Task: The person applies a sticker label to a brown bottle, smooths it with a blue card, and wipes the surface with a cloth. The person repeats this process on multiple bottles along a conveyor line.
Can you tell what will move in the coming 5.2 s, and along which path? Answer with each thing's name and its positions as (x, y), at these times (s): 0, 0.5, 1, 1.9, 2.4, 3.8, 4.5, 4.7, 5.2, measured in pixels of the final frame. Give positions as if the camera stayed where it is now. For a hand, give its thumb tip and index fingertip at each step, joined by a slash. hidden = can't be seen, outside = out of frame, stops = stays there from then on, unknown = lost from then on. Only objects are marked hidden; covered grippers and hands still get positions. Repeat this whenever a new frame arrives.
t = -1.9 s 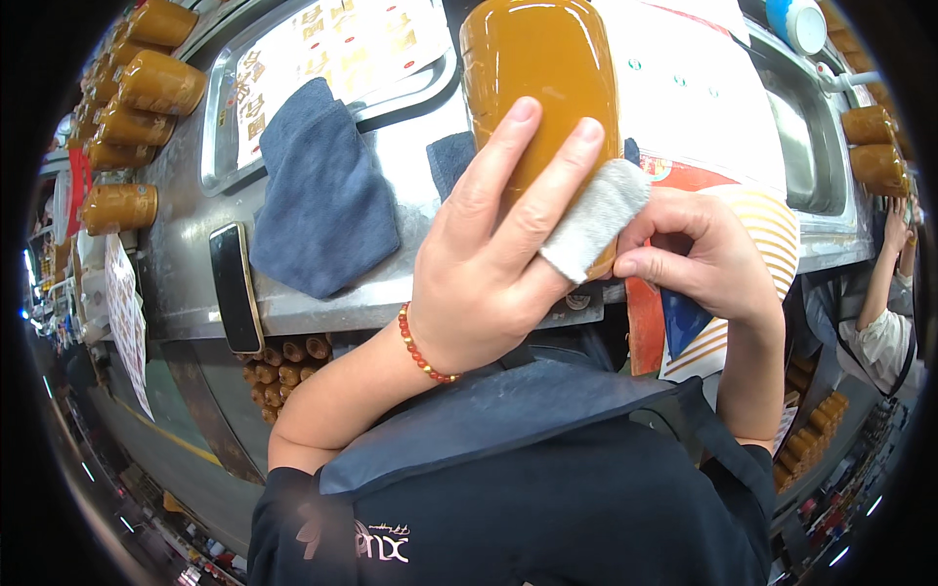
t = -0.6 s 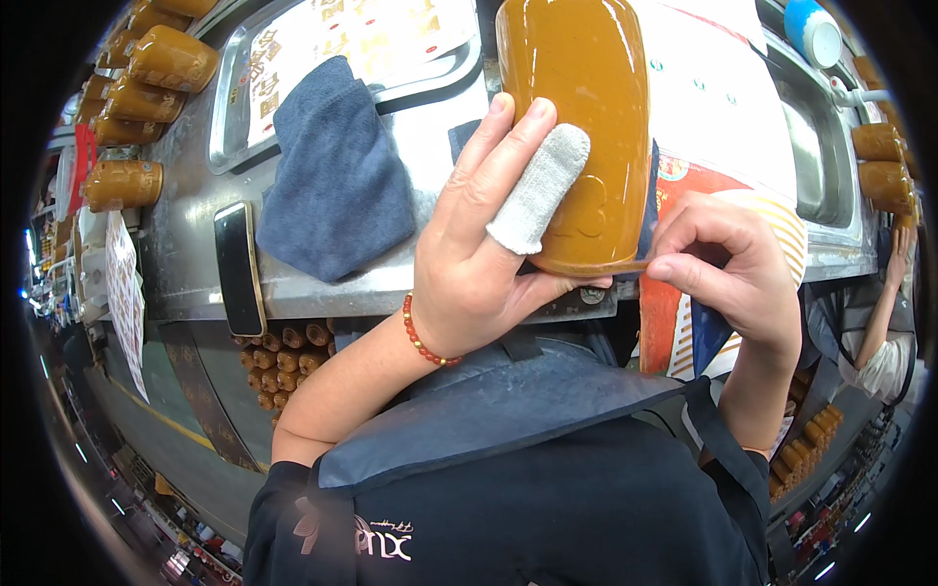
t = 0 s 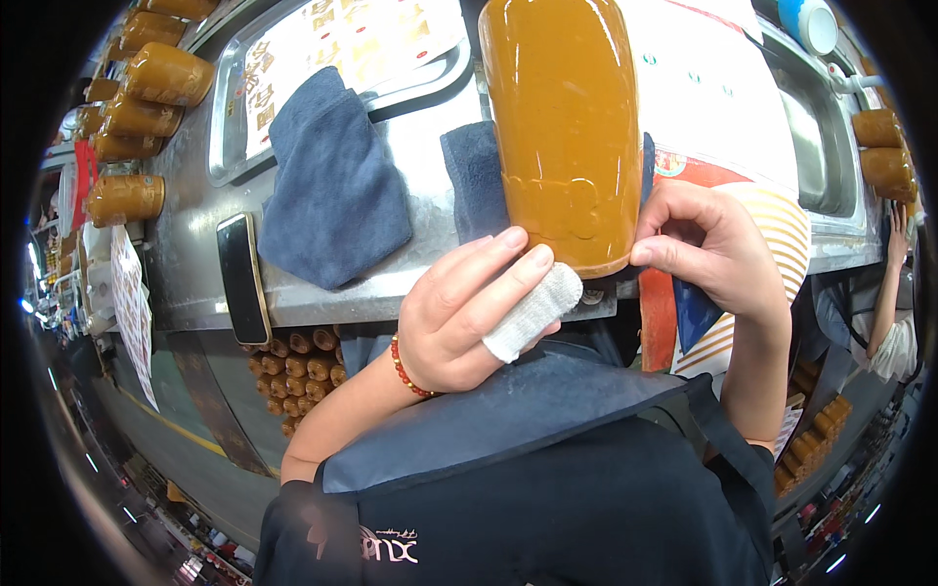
blue plastic card: (695, 312) (692, 305) (693, 315) (693, 327) (689, 319) (687, 326) (677, 326) (675, 325) (671, 338)
thin gold label strip: (601, 268) hidden hidden (581, 264) (615, 259) (577, 262) (593, 258) (598, 254) (583, 262)
left hand: (560, 317)/(545, 262) (595, 286)/(619, 259) (601, 259)/(623, 203) (581, 264)/(536, 138) (559, 291)/(578, 264) (555, 282)/(493, 142) (564, 251)/(509, 136) (565, 246)/(511, 136) (568, 260)/(501, 131)
right hand: (630, 257)/(647, 251) (627, 247)/(640, 246) (630, 253)/(643, 251) (631, 261)/(645, 262) (626, 255)/(641, 259) (632, 253)/(643, 239) (621, 253)/(637, 234) (621, 253)/(637, 234) (603, 267)/(643, 248)

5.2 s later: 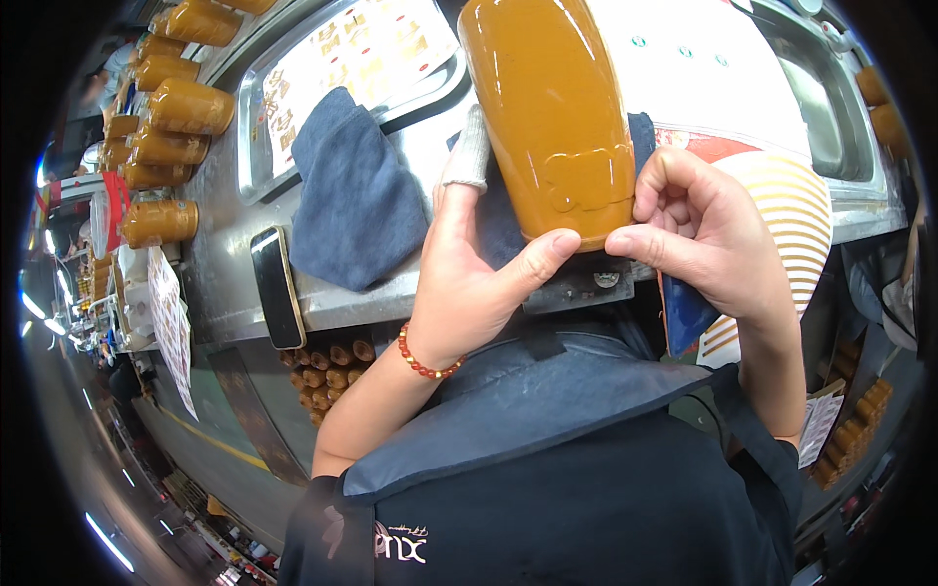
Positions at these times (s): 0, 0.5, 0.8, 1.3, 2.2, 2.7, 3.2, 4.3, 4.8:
brown glazed bottle: (550, 111) (551, 112) (553, 113) (548, 103) (548, 103) (551, 85) (549, 108) stops
blue plastic card: (686, 312) (695, 301) (696, 296) (698, 294) (672, 116) (715, 128) (664, 261) stops
thin gold label strip: (589, 243) (580, 241) (585, 244) (562, 243) (601, 233) (593, 238) (583, 244) stops
left hand: (574, 242)/(500, 129) (559, 253)/(488, 152) (535, 290)/(528, 245) (568, 270)/(589, 243) (534, 276)/(553, 247) (611, 260)/(642, 181) (607, 232)/(530, 84) (591, 247)/(520, 105) (596, 231)/(507, 93)
right hand: (609, 245)/(648, 223) (621, 229)/(648, 216) (623, 218)/(655, 213) (625, 216)/(647, 209) (585, 63)/(565, 81) (691, 31)/(649, 46) (646, 248)/(656, 219) (656, 250)/(665, 230) (652, 243)/(660, 223)

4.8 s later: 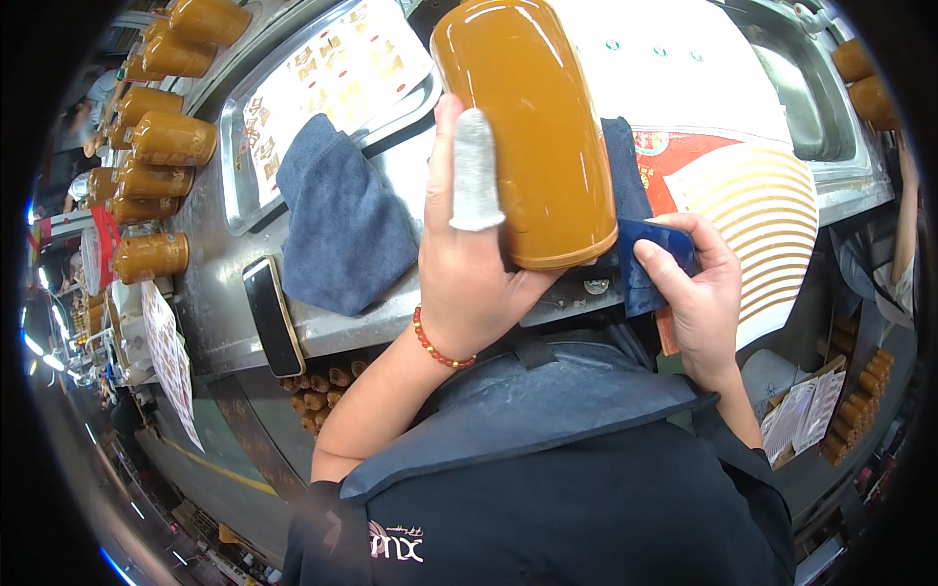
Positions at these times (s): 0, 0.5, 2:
blue plastic card: (655, 265) (678, 277) (666, 299)
left hand: (583, 240)/(486, 112) (581, 239)/(492, 112) (577, 274)/(481, 132)
right hand: (640, 247)/(646, 226) (659, 262)/(668, 238) (635, 212)/(638, 224)

